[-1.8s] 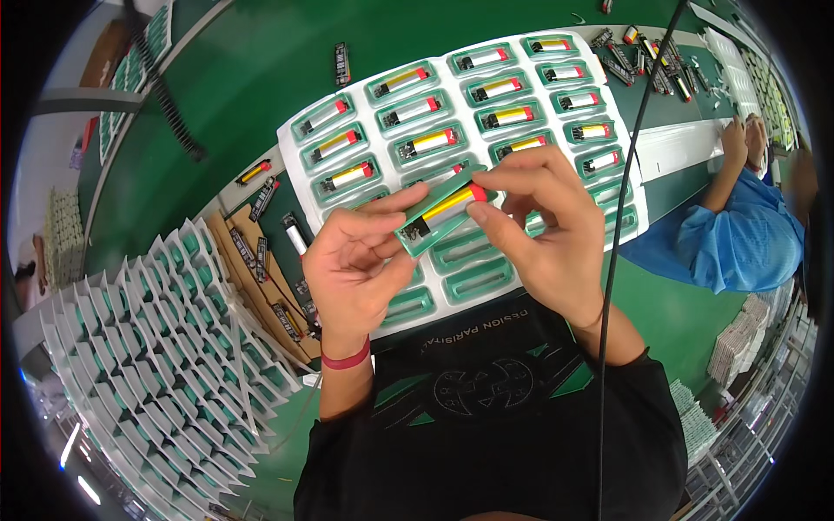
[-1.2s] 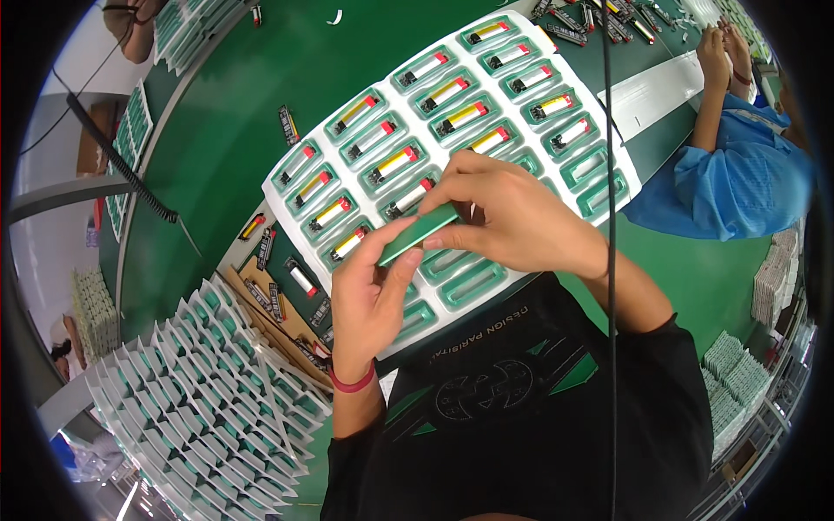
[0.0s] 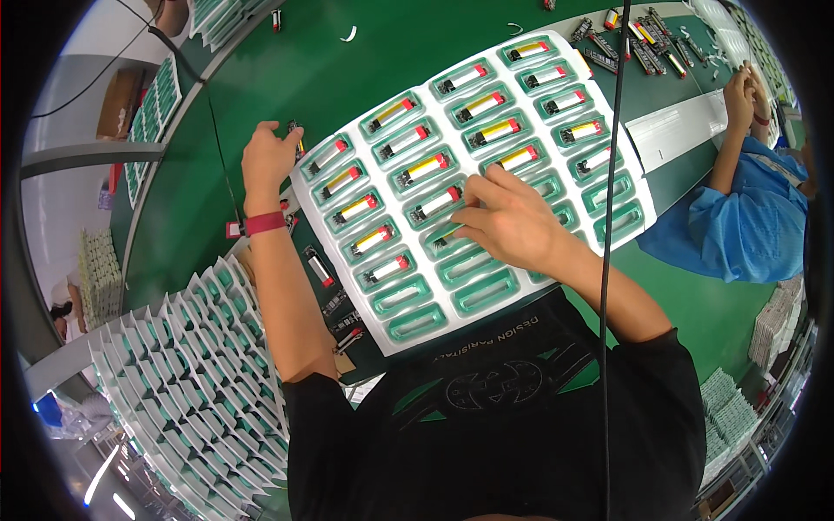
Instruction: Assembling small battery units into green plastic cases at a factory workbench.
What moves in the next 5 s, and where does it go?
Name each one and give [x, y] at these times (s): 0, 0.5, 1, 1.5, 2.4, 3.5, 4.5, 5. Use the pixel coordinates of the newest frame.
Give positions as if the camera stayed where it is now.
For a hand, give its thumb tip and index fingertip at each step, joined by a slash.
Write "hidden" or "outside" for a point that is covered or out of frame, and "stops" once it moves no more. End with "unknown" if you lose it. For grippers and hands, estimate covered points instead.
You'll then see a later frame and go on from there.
green plastic case: [543, 189] hidden hidden hidden hidden [523, 182] [393, 204] [389, 195]
battery unit with red cap: [296, 138] [326, 141] [342, 235] [359, 240] [367, 228] [590, 184] [387, 216] [392, 199]
left hand: [294, 131]/[273, 126] [337, 152]/[300, 107] [350, 237]/[322, 185] [355, 247]/[323, 191] [328, 212]/[318, 190] [504, 201]/[515, 164] [395, 241]/[367, 211] [383, 227]/[354, 205]
right hand: [468, 233]/[468, 224] [422, 223]/[425, 143] [427, 230]/[403, 170] [436, 230]/[407, 172] [442, 222]/[407, 180] [584, 210]/[592, 178] [427, 206]/[430, 169] [408, 197]/[421, 165]

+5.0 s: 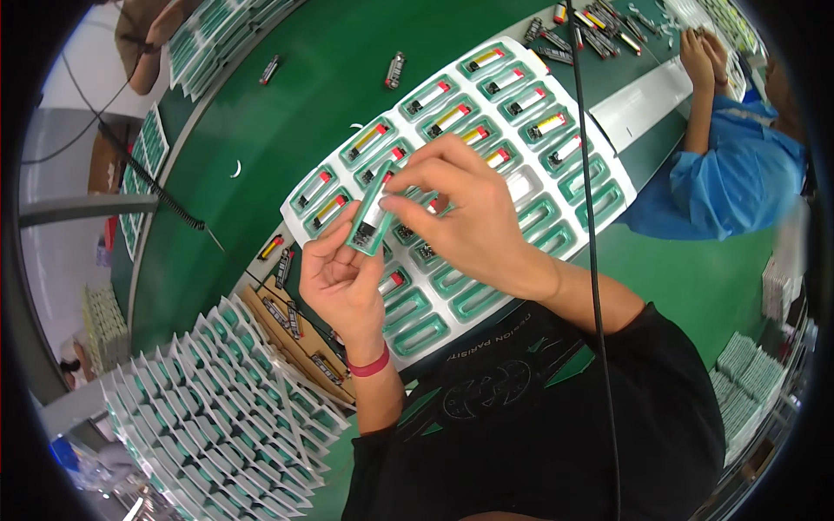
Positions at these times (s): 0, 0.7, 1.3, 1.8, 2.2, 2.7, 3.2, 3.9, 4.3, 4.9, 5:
green plastic case: [374, 211] [435, 229] [445, 219] [441, 210] [476, 154] [506, 203] [505, 193] stops
battery unit with red cap: [375, 212] hidden hidden hidden hidden [507, 201] [506, 193] stops
battery unit with red cap: [395, 69] [395, 69] [395, 69] [395, 69] [395, 69] [332, 118] [401, 145] [415, 176] [409, 186] [412, 178] [414, 179]
left hand: [374, 245]/[344, 226] [424, 247]/[421, 230] [428, 242]/[424, 214] [424, 230]/[416, 214] [463, 176]/[455, 141] [342, 121]/[322, 108] [391, 162]/[348, 118] [380, 211]/[350, 171] [370, 205]/[345, 174] [378, 216]/[349, 178] [380, 216]/[355, 179]
right hand: [392, 211]/[399, 179] [451, 240]/[443, 230] [455, 229]/[447, 213] [448, 218]/[444, 203] [492, 164]/[483, 141] [523, 196]/[520, 186] [440, 202]/[431, 137] [440, 191]/[427, 145] [433, 202]/[414, 154] [455, 178]/[435, 138] [457, 171]/[435, 137]

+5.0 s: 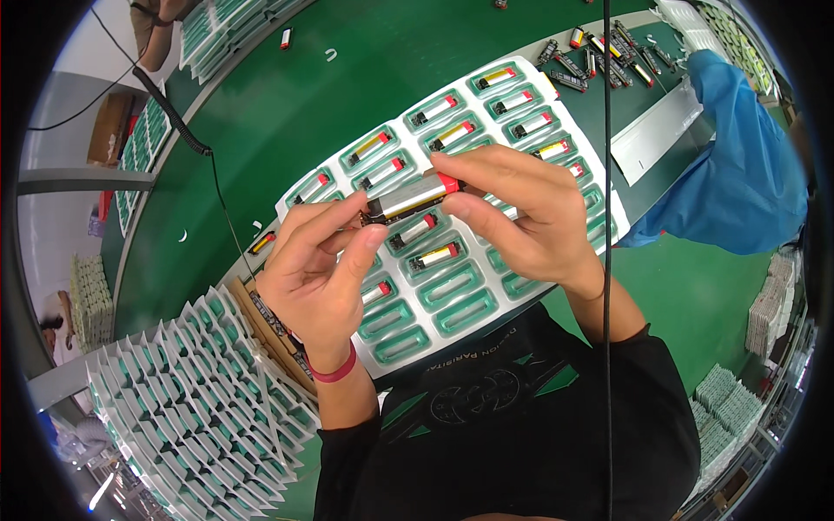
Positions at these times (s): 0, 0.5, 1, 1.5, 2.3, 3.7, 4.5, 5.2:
green plastic case: [386, 319] [386, 319] [386, 319] [384, 320] [358, 284] [345, 241] [359, 248] [348, 239]
battery unit with red cap: [412, 199] [486, 160] [674, 154] [518, 217] [352, 294] [347, 244] [354, 250] [349, 244]
left hand: [374, 231]/[353, 192] [440, 177]/[432, 141] [558, 182]/[561, 157] [377, 305]/[371, 286] [354, 318]/[323, 281] [351, 272]/[319, 253] [363, 279]/[335, 248] [354, 272]/[322, 248]
right hand: [455, 197]/[438, 160] [530, 168]/[514, 139] [682, 177]/[676, 153] [536, 235]/[526, 205] [398, 291]/[369, 269] [363, 243]/[368, 217] [381, 234]/[374, 206] [371, 228]/[379, 213]

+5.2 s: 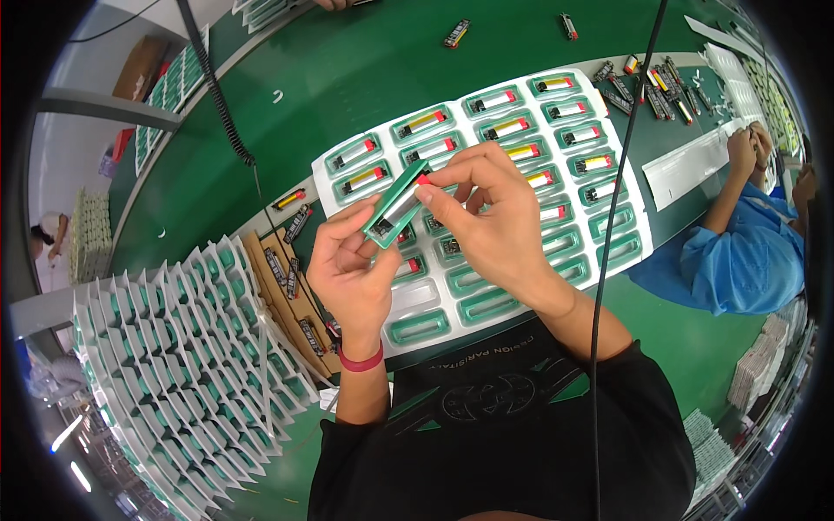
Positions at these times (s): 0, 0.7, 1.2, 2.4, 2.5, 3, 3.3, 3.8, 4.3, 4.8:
green plastic case: [397, 204] [388, 202] [416, 219] [414, 293] [412, 297] stops
battery unit with red cap: [401, 208] [390, 206] hidden hidden hidden [411, 301] stops
battery unit with red cap: [456, 33] [456, 33] [456, 33] [456, 33] [456, 33] [371, 64] [358, 89] [332, 209] [363, 145] [425, 221]
left hand: [392, 242]/[366, 210] [386, 239]/[353, 211] [396, 233]/[390, 203] [400, 296]/[404, 277] [398, 303]/[400, 285] [399, 308]/[394, 294] [381, 289]/[376, 277] [359, 208]/[355, 174] [396, 232]/[357, 209] [384, 243]/[377, 190]
right hand: [424, 197]/[435, 184] [410, 190]/[422, 175] [431, 226]/[433, 193] [439, 294]/[441, 273] [435, 299]/[437, 278] [388, 87]/[386, 83] [379, 91]/[375, 82] [389, 199]/[378, 190] [410, 185]/[390, 158] [445, 208]/[429, 223]

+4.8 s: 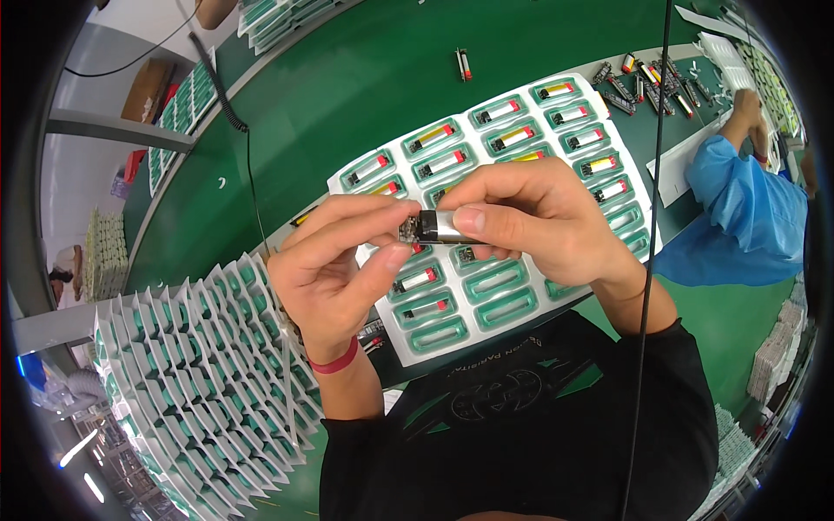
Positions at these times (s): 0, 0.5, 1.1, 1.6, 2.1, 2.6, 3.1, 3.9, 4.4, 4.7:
green plastic case: [477, 254] [477, 254] [477, 254] [463, 249] [446, 243] [425, 236] [500, 247] [479, 256] stops
battery unit with red cap: [472, 253] [472, 253] [472, 253] hidden hidden hidden [501, 242] [479, 254] stops
green plastic case: [495, 280] [495, 280] [495, 280] [495, 280] [495, 280] [495, 280] [495, 280] [495, 280] [474, 273] [451, 256]
battery unit with red cap: [443, 227] [464, 228] [458, 216] [492, 231] [562, 207] [498, 208] [587, 158] [618, 166] [532, 224] [470, 257]
left hand: [404, 252]/[394, 204] [402, 245]/[396, 215] [393, 208]/[383, 187] [435, 231]/[431, 215] [482, 266]/[482, 242] [434, 240]/[400, 182] [486, 263]/[499, 227] [434, 309]/[431, 291] [469, 292]/[464, 246] [444, 287]/[428, 243]
right hand: [459, 217]/[444, 232] [460, 223]/[452, 231] [478, 227]/[450, 196] [498, 248]/[478, 223] [551, 233]/[524, 202] [523, 240]/[509, 205] [600, 198]/[591, 164] [632, 200]/[621, 164] [554, 250]/[551, 208] [521, 259]/[505, 232]

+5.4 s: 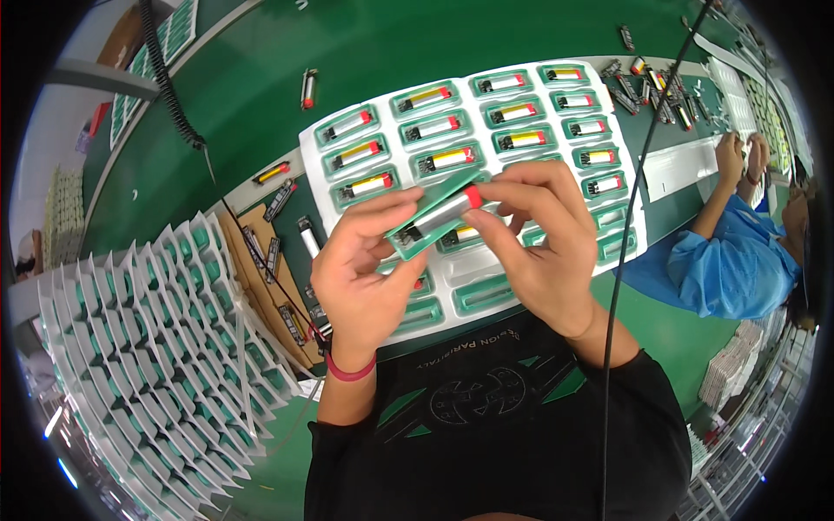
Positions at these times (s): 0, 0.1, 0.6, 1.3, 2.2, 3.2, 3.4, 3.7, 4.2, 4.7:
green plastic case: [431, 214] [428, 211] [430, 204] [448, 254] [473, 232] [480, 262] [480, 262] [480, 262] [480, 262] hidden
battery unit with red cap: [438, 218] [434, 214] [432, 210] hidden [473, 235] [480, 261] [480, 261] [480, 261] [480, 261] hidden
battery unit with red cap: [309, 89] [309, 89] [309, 89] [309, 89] [309, 89] [424, 172] [451, 182] [454, 183] [479, 173] [643, 170]
left hand: [426, 249]/[410, 206] [424, 244]/[403, 207] [420, 231]/[409, 190] [438, 267]/[434, 240] [350, 165]/[350, 143] [415, 179]/[363, 111] [408, 204]/[377, 129] [382, 204]/[378, 159] [437, 162]/[440, 127] [554, 243]/[559, 221]
right hand: [477, 220]/[479, 191] [466, 217]/[476, 192] [449, 212]/[448, 177] [467, 259]/[457, 233] [491, 234]/[489, 211] [447, 226]/[465, 140] [463, 222]/[462, 153] [476, 223]/[466, 154] [546, 194]/[520, 160] [669, 198]/[669, 160]

